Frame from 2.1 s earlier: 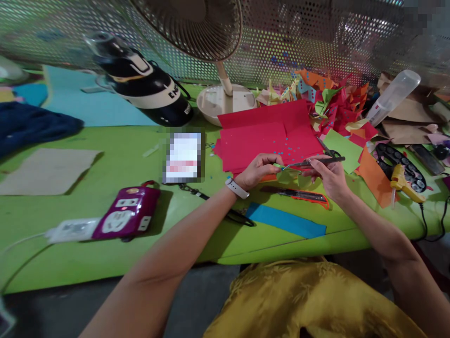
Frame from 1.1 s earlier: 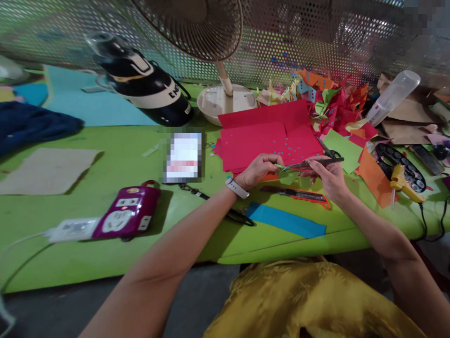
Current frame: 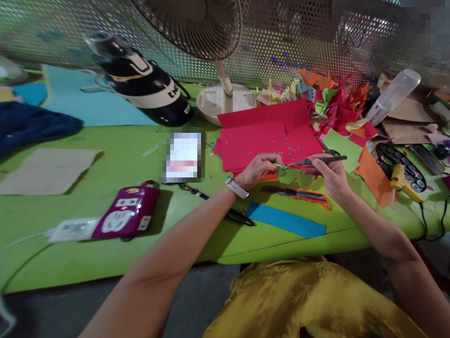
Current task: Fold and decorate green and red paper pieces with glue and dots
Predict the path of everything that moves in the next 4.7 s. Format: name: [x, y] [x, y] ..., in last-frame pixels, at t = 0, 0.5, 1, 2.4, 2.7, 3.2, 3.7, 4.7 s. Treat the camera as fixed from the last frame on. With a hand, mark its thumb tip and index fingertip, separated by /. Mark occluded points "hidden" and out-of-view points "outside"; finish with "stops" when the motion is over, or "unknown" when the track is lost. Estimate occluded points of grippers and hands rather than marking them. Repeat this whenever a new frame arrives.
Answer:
light green notched paper cutout: [293, 175] [294, 174] [294, 173] [291, 168] [284, 162] [279, 144] [280, 147] [281, 148]
metal tweezers: [319, 161] [319, 161] [322, 159] [322, 162] [292, 189] [298, 194] stops
yellow hot glue gun: [403, 182] [403, 182] [403, 182] [403, 182] [403, 182] [403, 182] [402, 182] [412, 160]
small blue dot: [283, 168] [283, 168] [283, 168] [279, 165] [270, 157] [268, 146] stops
left hand: [277, 170]/[278, 171] [277, 169]/[278, 170] [277, 169]/[278, 171] [273, 165]/[274, 166] [265, 155]/[265, 158] [260, 149]/[263, 149] [263, 149]/[264, 153] [266, 152]/[265, 153]
right hand: [312, 159]/[310, 160] [312, 159]/[310, 160] [314, 158]/[313, 159] [311, 165]/[307, 165] [300, 197]/[284, 197] [322, 177]/[305, 170] [409, 195]/[405, 185] [391, 169]/[399, 169]

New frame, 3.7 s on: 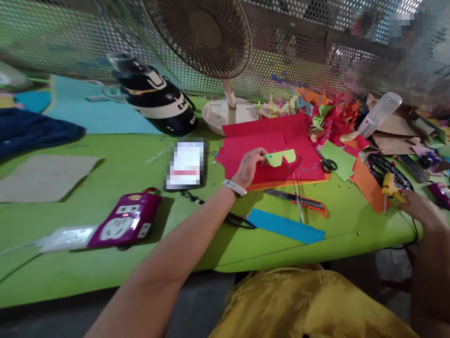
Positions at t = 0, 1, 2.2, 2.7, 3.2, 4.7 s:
light green notched paper cutout: [281, 156] [281, 158] [285, 163] stops
yellow hot glue gun: [392, 189] [399, 168] [306, 171] stops
small blue dot: [270, 156] [270, 157] [274, 163] stops
left hand: [264, 158]/[265, 162] [267, 161]/[266, 162] [271, 167]/[270, 166] stops
right hand: [400, 201]/[396, 192] [381, 177]/[388, 176] [298, 181]/[300, 184] stops

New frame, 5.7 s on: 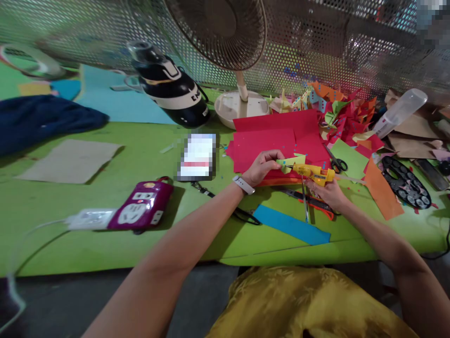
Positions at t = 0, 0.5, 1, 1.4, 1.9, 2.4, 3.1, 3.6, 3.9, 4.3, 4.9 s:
metal tweezers: [306, 202] [306, 202] [306, 202] [306, 202] [306, 202] [324, 187] [352, 167] [349, 161] [347, 162] stops
yellow hot glue gun: [315, 174] [339, 167] [381, 177] [391, 184] [395, 188] stops
small blue dot: [283, 162] [283, 163] [284, 161] [282, 161] [280, 157] stops
left hand: [281, 167]/[282, 164] [282, 167]/[282, 165] [280, 166]/[280, 164] [279, 166]/[279, 163] [276, 162]/[276, 159] stops
right hand: [305, 181]/[302, 177] [332, 171]/[336, 167] [377, 186]/[382, 180] [386, 191]/[393, 186] [329, 205]/[316, 197] [323, 188]/[319, 190] [333, 167]/[331, 167] [335, 157]/[333, 158] [334, 158]/[334, 161] [332, 160]/[332, 162] [331, 161]/[330, 163]

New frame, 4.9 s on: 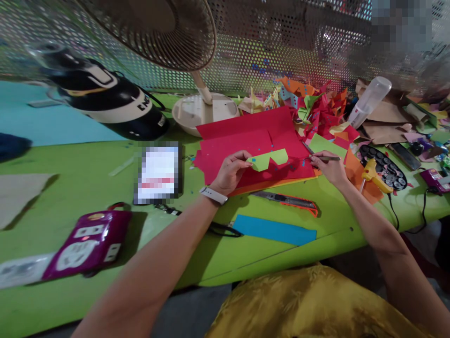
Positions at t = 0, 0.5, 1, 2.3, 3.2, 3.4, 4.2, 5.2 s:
light green notched paper cutout: [268, 158] [268, 158] [268, 157] [272, 160] [272, 168] stops
metal tweezers: [323, 158] [323, 159] [324, 159] [309, 162] [292, 155] stops
small blue dot: [253, 161] [254, 160] [254, 160] [256, 162] [261, 167] [261, 167] hidden hidden
small blue dot: [303, 163] [303, 163] [304, 163] [278, 172] [263, 171] stops
left hand: [250, 165]/[249, 162] [251, 165]/[249, 162] [250, 164]/[249, 161] [253, 166]/[252, 164] [256, 171]/[257, 168] stops
right hand: [311, 157]/[311, 158] [310, 158]/[310, 159] [310, 157]/[310, 159] [297, 162]/[297, 164] [275, 156]/[280, 160] stops

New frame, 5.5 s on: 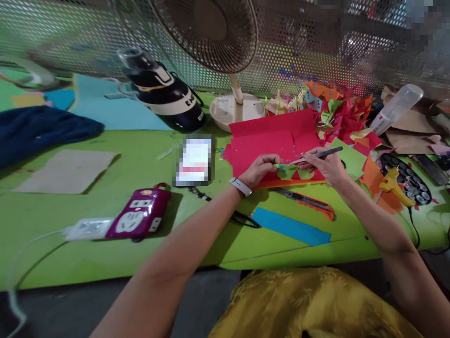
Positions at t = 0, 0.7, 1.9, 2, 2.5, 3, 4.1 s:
light green notched paper cutout: [292, 170] [292, 170] [292, 170] [293, 166] [294, 161] [299, 161] [290, 144]
metal tweezers: [318, 155] [315, 158] [309, 168] [312, 162] [313, 162] [316, 160] [329, 149]
small blue dot: hidden hidden [281, 168] [282, 161] [285, 154] [290, 153] [276, 139]
small blue dot: [285, 171] [284, 169] [285, 171] [285, 166] [287, 159] [291, 158] [278, 144]
left hand: [277, 170]/[278, 167] [277, 170]/[278, 167] [280, 170]/[279, 168] [279, 161]/[278, 156] [289, 158]/[280, 142] [275, 146]/[277, 144] [278, 151]/[275, 149]
right hand: [301, 154]/[303, 158] [299, 156]/[301, 160] [294, 169]/[291, 164] [296, 165]/[294, 160] [297, 163]/[295, 158] [300, 160]/[300, 155] [330, 159]/[322, 155]

